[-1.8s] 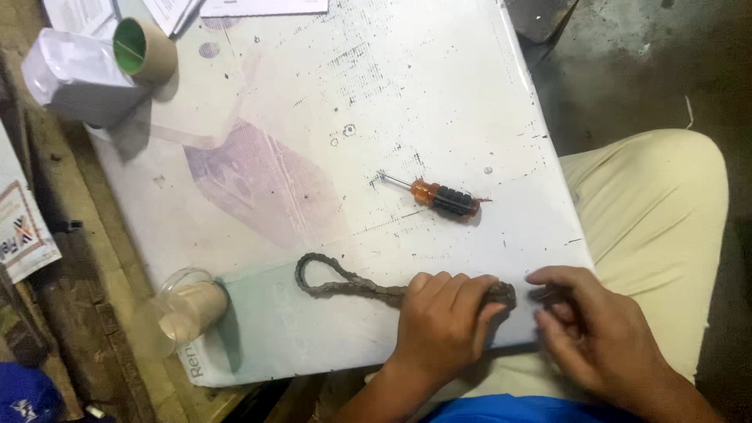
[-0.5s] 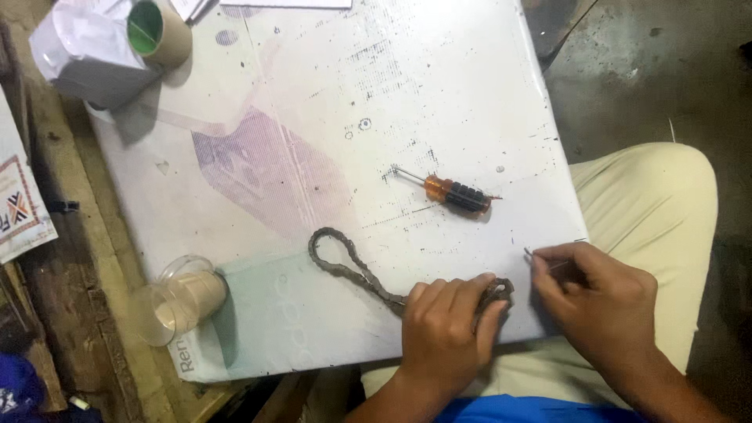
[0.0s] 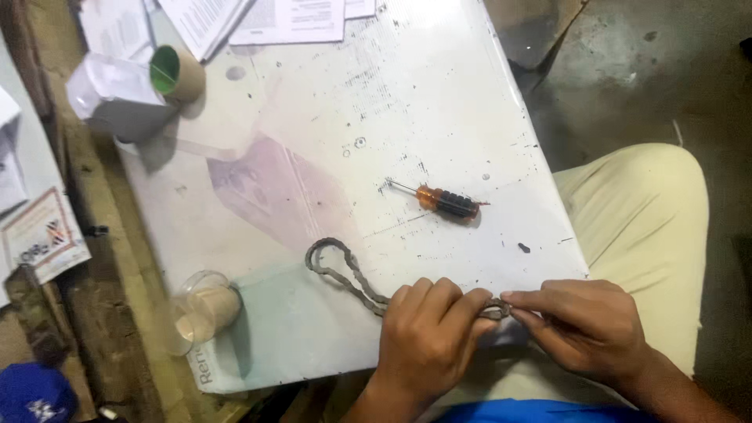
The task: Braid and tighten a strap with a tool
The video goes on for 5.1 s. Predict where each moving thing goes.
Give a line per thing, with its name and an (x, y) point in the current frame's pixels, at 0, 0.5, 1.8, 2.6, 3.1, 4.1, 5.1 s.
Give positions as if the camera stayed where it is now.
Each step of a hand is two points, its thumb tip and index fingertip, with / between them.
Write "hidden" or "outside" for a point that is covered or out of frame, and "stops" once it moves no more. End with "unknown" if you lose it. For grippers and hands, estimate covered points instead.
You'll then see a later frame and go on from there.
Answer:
dark chain-like strap loop: (374, 298) (410, 288) (404, 304) (371, 302) (365, 301) (383, 282) (363, 337)
left hand: (493, 320)/(483, 296) (484, 347)/(472, 330) (454, 354)/(435, 356) (410, 409)/(392, 385) (372, 379)/(355, 398) (373, 384)/(365, 392) outside/(354, 402)
right hand: (515, 312)/(508, 299) (488, 347)/(487, 331) (493, 295)/(486, 285) (426, 394)/(391, 361) (380, 375)/(392, 352) (392, 360)/(389, 355) outside/(389, 412)

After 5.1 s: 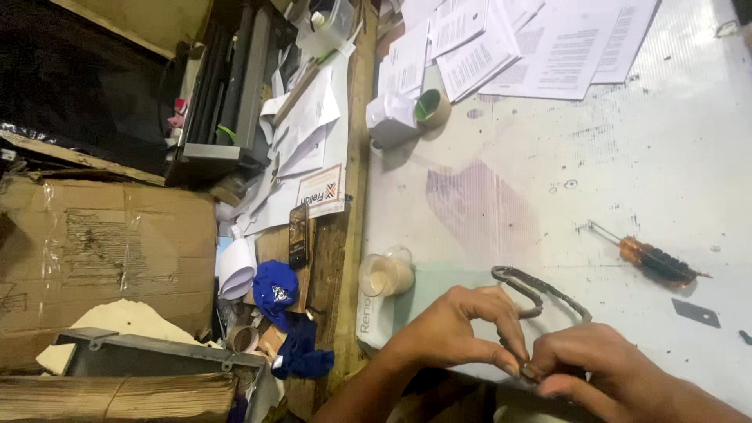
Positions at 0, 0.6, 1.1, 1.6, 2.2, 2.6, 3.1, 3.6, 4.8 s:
dark chain-like strap loop: (541, 311) (533, 333) (545, 302) (560, 320) (585, 315) (586, 311) (606, 299) (627, 313) (642, 313)
small flat blade with a hole: (696, 313) (696, 313) (696, 313) (696, 313) (700, 303) (691, 306) (700, 328) hidden hidden
left hand: (517, 371)/(519, 354) (523, 358)/(518, 331) (553, 387)/(530, 310) (589, 326)/(584, 300) (657, 315)/(657, 289) (666, 315)/(666, 292) (688, 316)/(672, 295) (681, 333)/(657, 308) (691, 330)/(675, 309)
right hand: (538, 390)/(541, 386) (546, 367)/(546, 381) (529, 346)/(528, 348) (592, 342)/(596, 350) (722, 315)/(737, 316) (702, 307)/(718, 306) (707, 327)/(714, 330) (691, 331)/(696, 324) (708, 343)/(713, 350)

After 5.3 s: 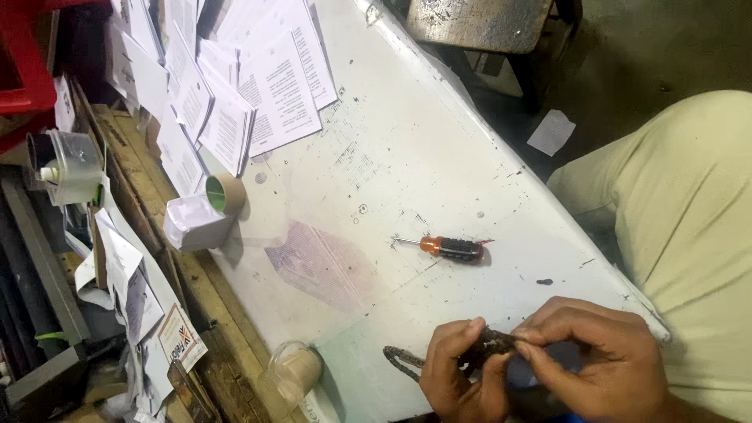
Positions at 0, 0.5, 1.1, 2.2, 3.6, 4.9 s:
dark chain-like strap loop: (458, 355) (458, 354) (460, 359) (439, 384) (438, 405) (437, 339)
orange and black screwdriver: (443, 247) (443, 247) (443, 247) (443, 247) (443, 247) (538, 241)
small flat blade with a hole: hidden hidden hidden (515, 284) (445, 231) (445, 231)
left hand: (499, 342)/(483, 325) (495, 341)/(482, 326) (501, 341)/(487, 325) (473, 365)/(448, 359) (455, 391)/(439, 413) (481, 319)/(461, 300)
right hand: (521, 342)/(522, 344) (522, 343)/(528, 349) (515, 329)/(529, 344) (547, 305)/(527, 278) (468, 406)/(462, 393) (532, 267)/(534, 244)

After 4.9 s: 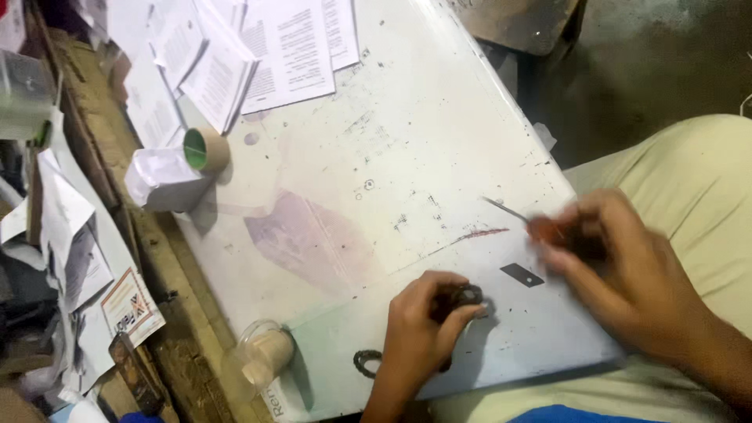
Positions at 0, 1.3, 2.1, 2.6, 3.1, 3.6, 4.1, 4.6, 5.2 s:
dark chain-like strap loop: (435, 323) (451, 344) (492, 298) (490, 293) (478, 297) stops
orange and black screwdriver: (552, 233) (686, 347) (622, 332) (611, 324) (581, 339) (584, 335) (581, 331) (580, 333) (587, 319)
left hand: (482, 306)/(463, 286) (551, 314)/(531, 289) (557, 294)/(556, 289) (555, 296)/(553, 290) (555, 293)/(549, 296) (551, 294)/(546, 295) (547, 297)/(542, 296) (549, 292)/(545, 291) (547, 289)/(545, 295)
right hand: (542, 258)/(546, 236) (666, 356)/(674, 287) (608, 351)/(596, 312) (609, 341)/(599, 307) (593, 379)/(567, 331) (598, 386)/(568, 329) (600, 366)/(569, 323) (595, 370)/(568, 327) (567, 346)/(571, 343)

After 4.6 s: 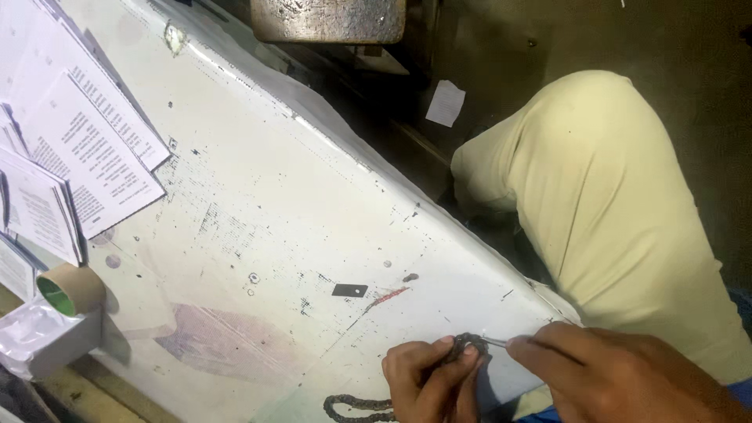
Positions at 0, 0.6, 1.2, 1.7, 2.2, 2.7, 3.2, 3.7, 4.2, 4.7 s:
dark chain-like strap loop: (402, 383) (406, 385) (406, 385) (423, 384) (418, 379) (415, 374) (420, 373) (416, 375) (410, 385) outside
left hand: (479, 348)/(474, 352) (476, 348)/(474, 357) (482, 354)/(472, 359) (487, 351)/(482, 356) (485, 348)/(483, 359) (479, 347)/(478, 356) (484, 345)/(480, 351) (481, 342)/(481, 352) (483, 352)/(478, 356) outside
right hand: (555, 389)/(516, 350) (520, 376)/(524, 368) (544, 376)/(510, 344) (538, 387)/(502, 355) (545, 386)/(507, 353) (550, 384)/(507, 351) (553, 381)/(512, 347) (523, 361)/(521, 355) (535, 372)/(509, 338) (515, 367)/(497, 367)

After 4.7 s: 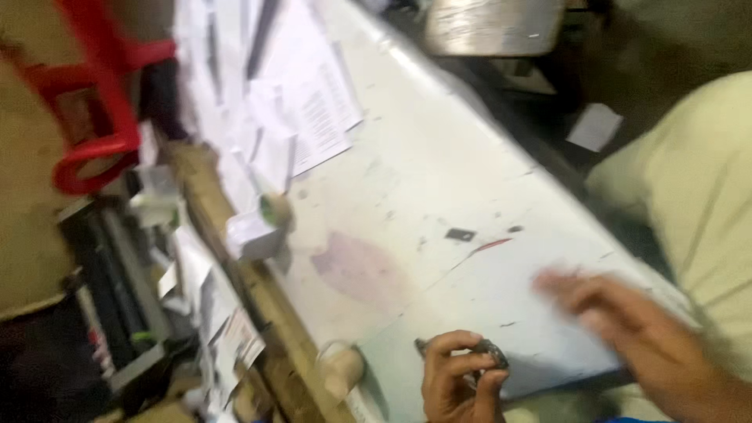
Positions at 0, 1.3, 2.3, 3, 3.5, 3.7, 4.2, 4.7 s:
dark chain-like strap loop: (470, 352) outside (525, 369) (517, 269) (516, 263) (522, 264) (508, 269) (507, 267)
orange and black screwdriver: hidden outside (604, 313) (644, 306) (641, 291) (633, 284) (630, 283) (629, 297)
left hand: (499, 361)/(490, 361) outside (551, 302)/(547, 304) (554, 278)/(542, 273) (569, 274)/(568, 270) (569, 274)/(568, 275) (562, 278)/(566, 278) (564, 271)/(564, 275)
right hand: (590, 317)/(574, 318) outside (554, 314)/(573, 319) (626, 320)/(607, 290) (627, 298)/(604, 279) (623, 293)/(600, 277) (626, 299)/(601, 275) (625, 318)/(606, 290)

